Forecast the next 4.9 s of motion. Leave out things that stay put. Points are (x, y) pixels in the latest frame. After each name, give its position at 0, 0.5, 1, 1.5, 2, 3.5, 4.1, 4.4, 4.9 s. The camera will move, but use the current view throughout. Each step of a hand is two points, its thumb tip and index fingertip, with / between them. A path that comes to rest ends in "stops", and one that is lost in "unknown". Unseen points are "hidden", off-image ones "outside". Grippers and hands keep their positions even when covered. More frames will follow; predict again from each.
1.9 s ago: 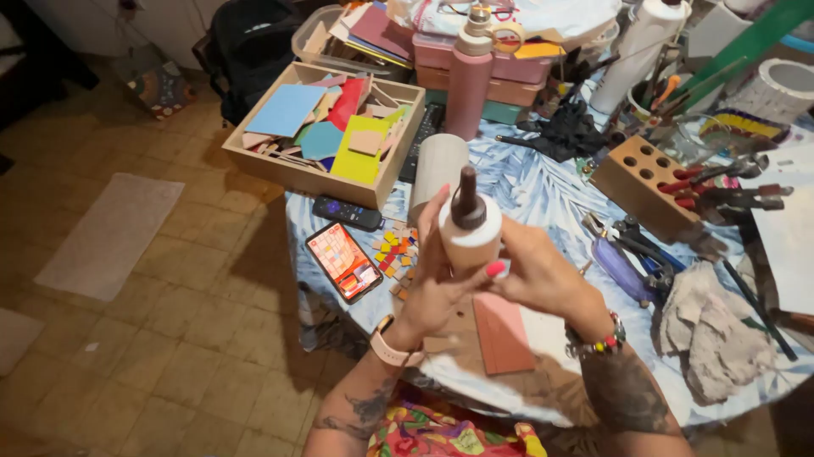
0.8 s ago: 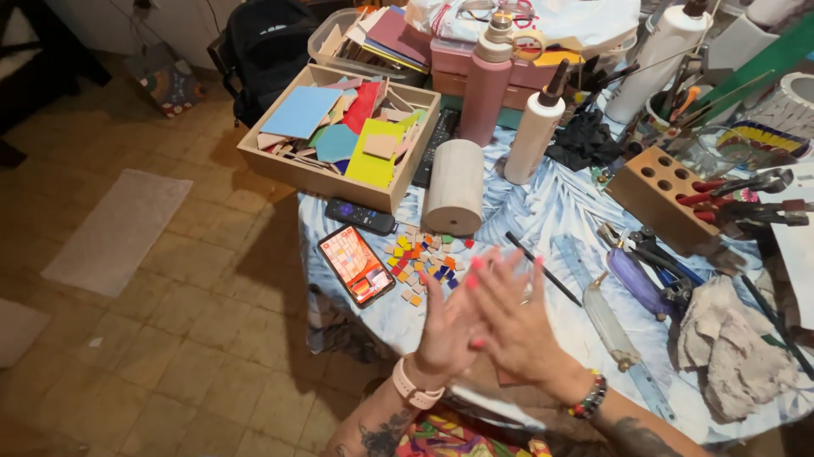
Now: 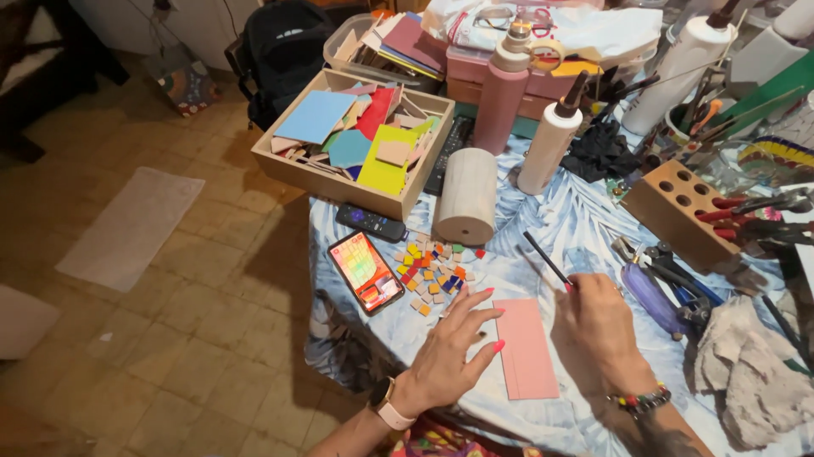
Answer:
black pencil: (556, 269) (505, 313) (558, 329) (618, 340) (595, 333) (566, 329) (574, 323) (580, 326) (530, 365)
pink rectangular tile: (525, 348) (525, 348) (525, 348) (525, 348) (525, 348) (525, 348) (525, 348) (525, 348) (520, 331)
left hand: (498, 345)/(501, 314) (475, 299)/(478, 286) (485, 318)/(486, 288) (501, 340)/(499, 309) (506, 344)/(508, 319) (504, 350)/(505, 327) (503, 348)/(506, 325) (504, 351)/(508, 323) (494, 347)/(496, 314)
right hand: (562, 294)/(572, 279) (537, 336)/(520, 327) (559, 329)/(564, 325) (604, 329)/(615, 302) (569, 321)/(574, 308) (550, 323)/(563, 319) (556, 318)/(572, 308) (565, 320)/(573, 310) (489, 367)/(537, 322)

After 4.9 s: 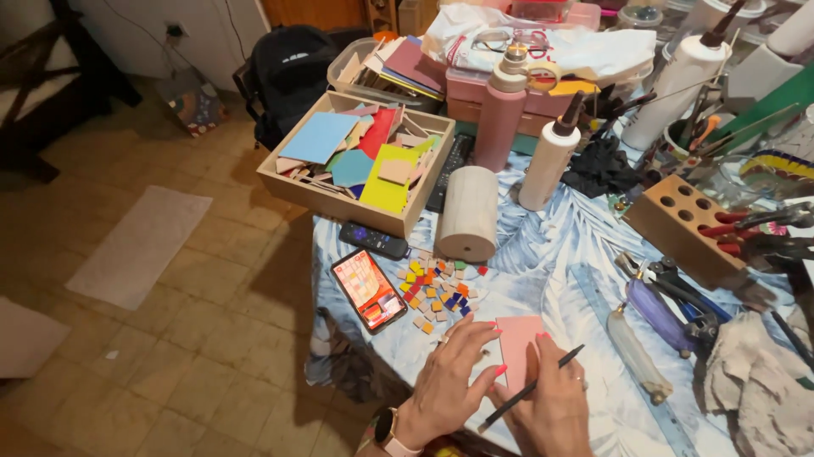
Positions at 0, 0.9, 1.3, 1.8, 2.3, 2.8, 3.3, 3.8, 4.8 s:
black pencil: (532, 387) (544, 377) (563, 361) (551, 351) (546, 351) (540, 356) (537, 357) (535, 361) (531, 251)
pink rectangular tile: (521, 352) (521, 349) (527, 324) (516, 318) (513, 318) (506, 321) (502, 320) (495, 326) (478, 337)
left hand: (496, 366)/(498, 333) (513, 354)/(478, 304) (492, 325)/(471, 278) (491, 322)/(478, 276) (488, 322)/(476, 278) (489, 318)/(465, 279) (483, 322)/(464, 279) (473, 313)/(470, 285) (429, 304)/(471, 286)
right hand: (492, 387)/(541, 340) (508, 365)/(552, 330) (503, 353)/(578, 309) (500, 345)/(558, 300) (496, 347)/(552, 301) (491, 349)/(543, 306) (490, 350)/(537, 310) (484, 357)/(536, 308) (538, 286)/(561, 263)

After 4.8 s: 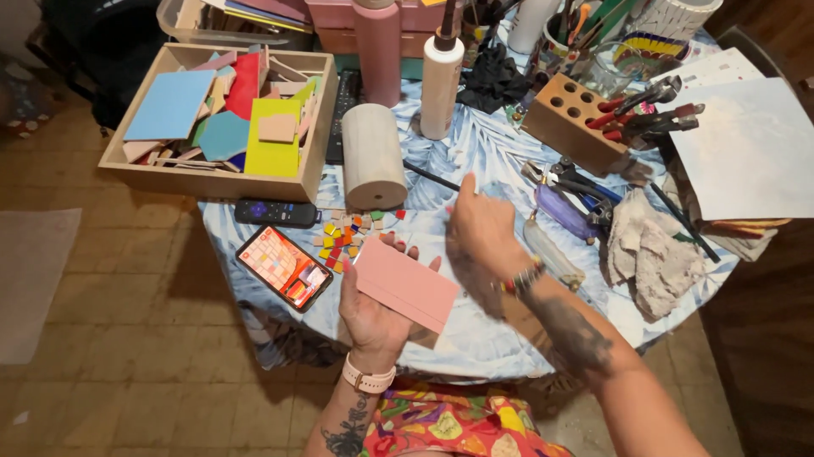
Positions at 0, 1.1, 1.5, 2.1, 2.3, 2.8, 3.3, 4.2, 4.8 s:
pink rectangular tile: (404, 283) (414, 288) (396, 296) (402, 288) (406, 288) (414, 280) (388, 269) (355, 212) (365, 204)
black-handled tile pliers: (560, 188) (560, 188) (560, 188) (574, 178) (578, 173) (603, 161) (528, 242) (496, 230) (482, 241)
left hand: (346, 266)/(386, 234) (357, 265)/(392, 240) (346, 276)/(376, 254) (367, 267)/(386, 246) (373, 266)/(389, 245) (374, 263)/(394, 240) (356, 257)/(369, 231) (290, 203)/(317, 170) (295, 197)/(326, 166)
right hand: (456, 214)/(471, 185) (542, 211)/(545, 196) (562, 216)/(595, 192) (563, 208)/(583, 170) (566, 197)/(586, 164) (586, 185)/(581, 171) (534, 266)/(526, 236) (499, 251)/(507, 256) (495, 263)/(502, 271)

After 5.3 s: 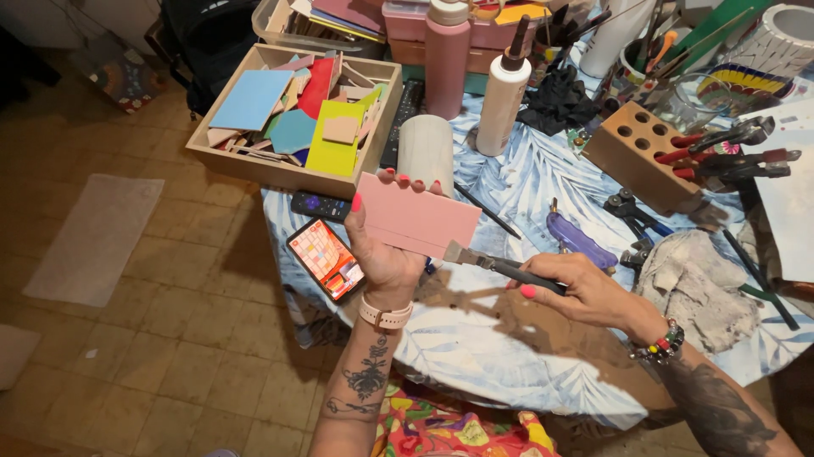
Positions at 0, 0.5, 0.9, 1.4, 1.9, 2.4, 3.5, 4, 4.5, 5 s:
pink rectangular tile: (417, 217) (416, 220) (414, 220) (408, 221) (412, 227) (408, 239) (478, 309) (475, 291) (294, 119) (286, 122)
black-handled tile pliers: (502, 267) (498, 267) (496, 267) (495, 267) (495, 270) (495, 276) (569, 332) (574, 332) (580, 310) (591, 263)
left hand: (355, 202)/(387, 175) (356, 202)/(388, 177) (358, 203)/(387, 177) (356, 204)/(386, 176) (337, 208)/(392, 183) (325, 222)/(386, 198) (459, 287)/(465, 276) (461, 282)/(457, 280) (289, 125)/(279, 127) (277, 121)/(266, 121)
right hand: (521, 286)/(531, 296) (514, 289)/(528, 299) (513, 288)/(527, 297) (512, 292)/(528, 298) (518, 292)/(517, 277) (519, 301)/(525, 298) (610, 361)/(598, 332) (600, 349)/(634, 351) (619, 346)/(624, 339) (611, 307)/(615, 306)

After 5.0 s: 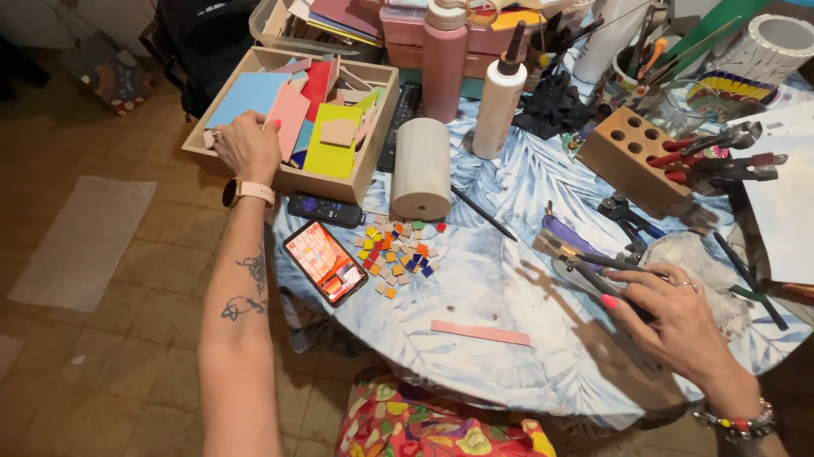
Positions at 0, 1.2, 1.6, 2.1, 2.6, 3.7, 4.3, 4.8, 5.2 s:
thin pink tile strip: (481, 333) (481, 333) (481, 333) (481, 333) (481, 333) (481, 333) (499, 336) (516, 256) (512, 287)
black-handled tile pliers: (588, 263) (541, 276) (533, 281) (512, 291) (494, 308) (577, 232) (545, 191) stops
lime green rectangular tile: (333, 141) (337, 139) (302, 82) (319, 183) (337, 197) (487, 284) stops
small beige square tile piece: (338, 132) (350, 135) (341, 160) stops
left hand: (276, 122)/(264, 122) (324, 122)/(314, 129) (287, 75)/(291, 90) (300, 200)/(310, 216) (317, 216)/(326, 227) (507, 326)/(485, 301) (469, 336)/(470, 323) (488, 241)/(492, 238) (506, 328)/(495, 272)
right hand: (607, 306)/(611, 304) (561, 316)/(552, 312) (549, 320)/(541, 312) (514, 345)/(524, 311) (514, 345)/(520, 324) (587, 269)/(591, 256) (549, 206)/(563, 204) (546, 222)/(543, 210) (494, 228)/(502, 218)

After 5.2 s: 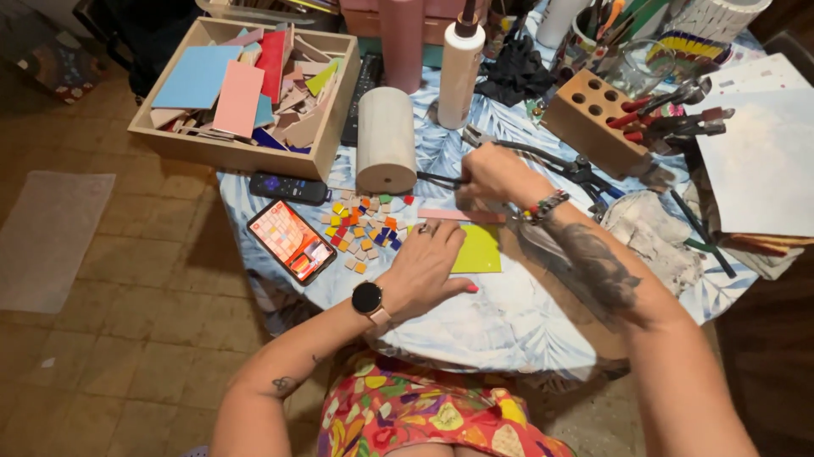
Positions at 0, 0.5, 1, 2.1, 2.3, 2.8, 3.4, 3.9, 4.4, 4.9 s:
black pencil: (448, 180) (602, 249) (566, 268) (577, 286) (609, 264) (784, 319) (622, 315) (581, 306) (569, 311) (566, 296)
lime green rectangular tile: (458, 249) (455, 266) (455, 268) (445, 267) (486, 257) (653, 242) (519, 247) (496, 232) (491, 239) (486, 236)
translucent blue ruler: hidden hidden hidden (552, 251) (585, 247) (732, 324) (634, 259) (579, 255) (549, 268) (541, 261)
left hand: (473, 290)/(460, 236) (475, 293)/(444, 243) (469, 294)/(453, 248) (476, 269)/(473, 263) (508, 294)/(533, 277) (523, 313)/(487, 257) (500, 287)/(492, 250) (488, 292)/(473, 227) (470, 285)/(468, 221) (448, 280)/(470, 210)
right hand: (460, 194)/(467, 184) (572, 232)/(568, 223) (543, 264)/(559, 252) (531, 255)/(540, 287) (534, 259)/(543, 264) (707, 272)/(743, 293) (560, 275)/(592, 276) (533, 278)/(560, 283) (521, 295)/(552, 293) (521, 279)/(549, 278)

